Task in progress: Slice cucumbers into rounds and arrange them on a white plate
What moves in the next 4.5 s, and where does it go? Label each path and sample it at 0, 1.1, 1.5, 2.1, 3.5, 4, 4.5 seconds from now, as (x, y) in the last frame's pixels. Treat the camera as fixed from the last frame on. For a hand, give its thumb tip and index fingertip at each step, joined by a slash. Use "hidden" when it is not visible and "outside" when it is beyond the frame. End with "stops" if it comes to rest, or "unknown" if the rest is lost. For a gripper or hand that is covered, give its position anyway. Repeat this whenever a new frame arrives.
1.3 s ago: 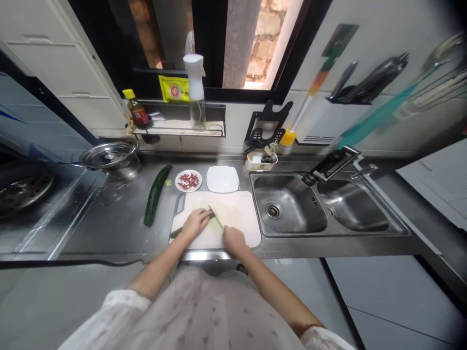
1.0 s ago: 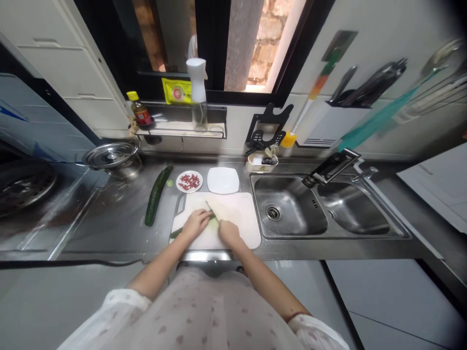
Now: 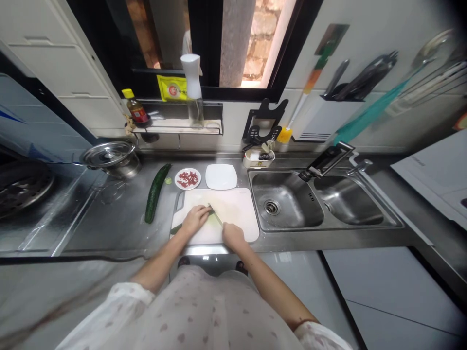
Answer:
kitchen knife with black handle: (220, 220) (219, 218) (220, 219) (226, 214) (233, 214) (233, 216) (234, 218)
round cucumber slice: hidden hidden hidden (206, 197) (191, 195) stops
left hand: (208, 213)/(212, 209) (208, 214)/(212, 209) (208, 213)/(212, 209) (206, 202)/(207, 195) (190, 194)/(188, 194) stops
right hand: (227, 230)/(224, 230) (226, 228)/(224, 229) (227, 228)/(225, 229) (233, 218)/(230, 219) (240, 221)/(238, 214) (241, 223)/(239, 216) (241, 224)/(240, 219)

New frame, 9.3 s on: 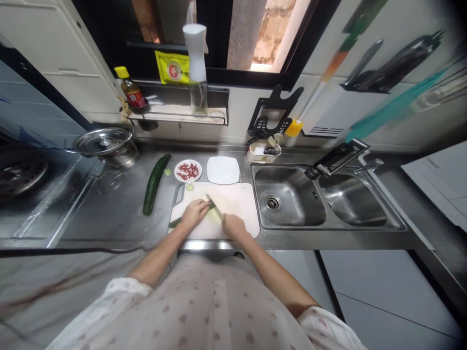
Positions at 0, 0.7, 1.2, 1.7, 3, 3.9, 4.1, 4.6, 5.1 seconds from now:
kitchen knife with black handle: (219, 212) (216, 207) (217, 210) (215, 207) (216, 210) (219, 214) (218, 213) (212, 204) (218, 212)
right hand: (226, 220)/(223, 220) (222, 215)/(220, 215) (224, 218)/(221, 218) (222, 216)/(219, 216) (223, 218)/(220, 218) (225, 222)/(222, 222) (225, 221)/(221, 221) (219, 213)/(216, 212) (225, 221)/(221, 221)

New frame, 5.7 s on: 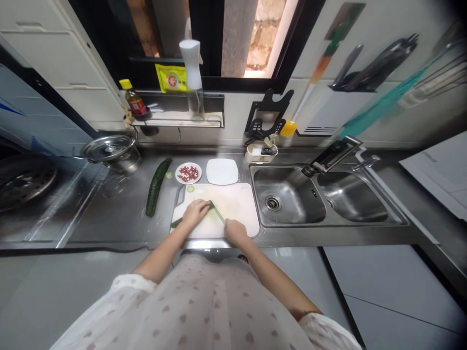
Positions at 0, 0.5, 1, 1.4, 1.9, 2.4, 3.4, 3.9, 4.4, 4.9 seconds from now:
kitchen knife with black handle: (222, 217) (225, 220) (232, 219) (233, 219) (232, 218) (236, 217) (236, 216) (234, 208) (225, 208) (221, 211)
round cucumber slice: hidden hidden hidden (217, 206) (211, 198) (193, 190) stops
left hand: (208, 207)/(211, 204) (208, 207)/(211, 203) (205, 203)/(205, 198) (216, 206)/(216, 202) (208, 199)/(208, 198) (192, 190)/(191, 189) (193, 191)/(193, 189) (203, 203)/(203, 201) (206, 204)/(207, 203) (208, 206)/(211, 204)
right hand: (228, 227)/(226, 227) (232, 229)/(230, 230) (238, 225)/(236, 223) (236, 223)/(235, 214) (239, 226)/(236, 216) (243, 227)/(241, 217) (242, 225)/(240, 217) (238, 218)/(238, 219) (228, 214)/(229, 218) (225, 214)/(226, 218)

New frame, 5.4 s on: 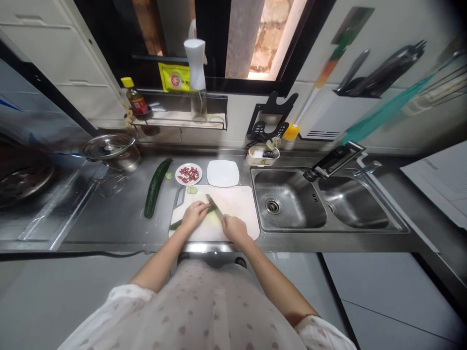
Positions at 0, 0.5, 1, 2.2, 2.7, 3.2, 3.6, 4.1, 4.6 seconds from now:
kitchen knife with black handle: (220, 214) (221, 215) (220, 215) (214, 207) (218, 214) (214, 208) (214, 208) (216, 211) (212, 206)
right hand: (223, 219)/(224, 222) (226, 223)/(225, 224) (226, 223)/(225, 224) (221, 215)/(220, 217) (224, 221)/(223, 222) (220, 215)/(219, 216) (220, 215)/(219, 216) (222, 218)/(221, 220) (219, 214)/(217, 215)

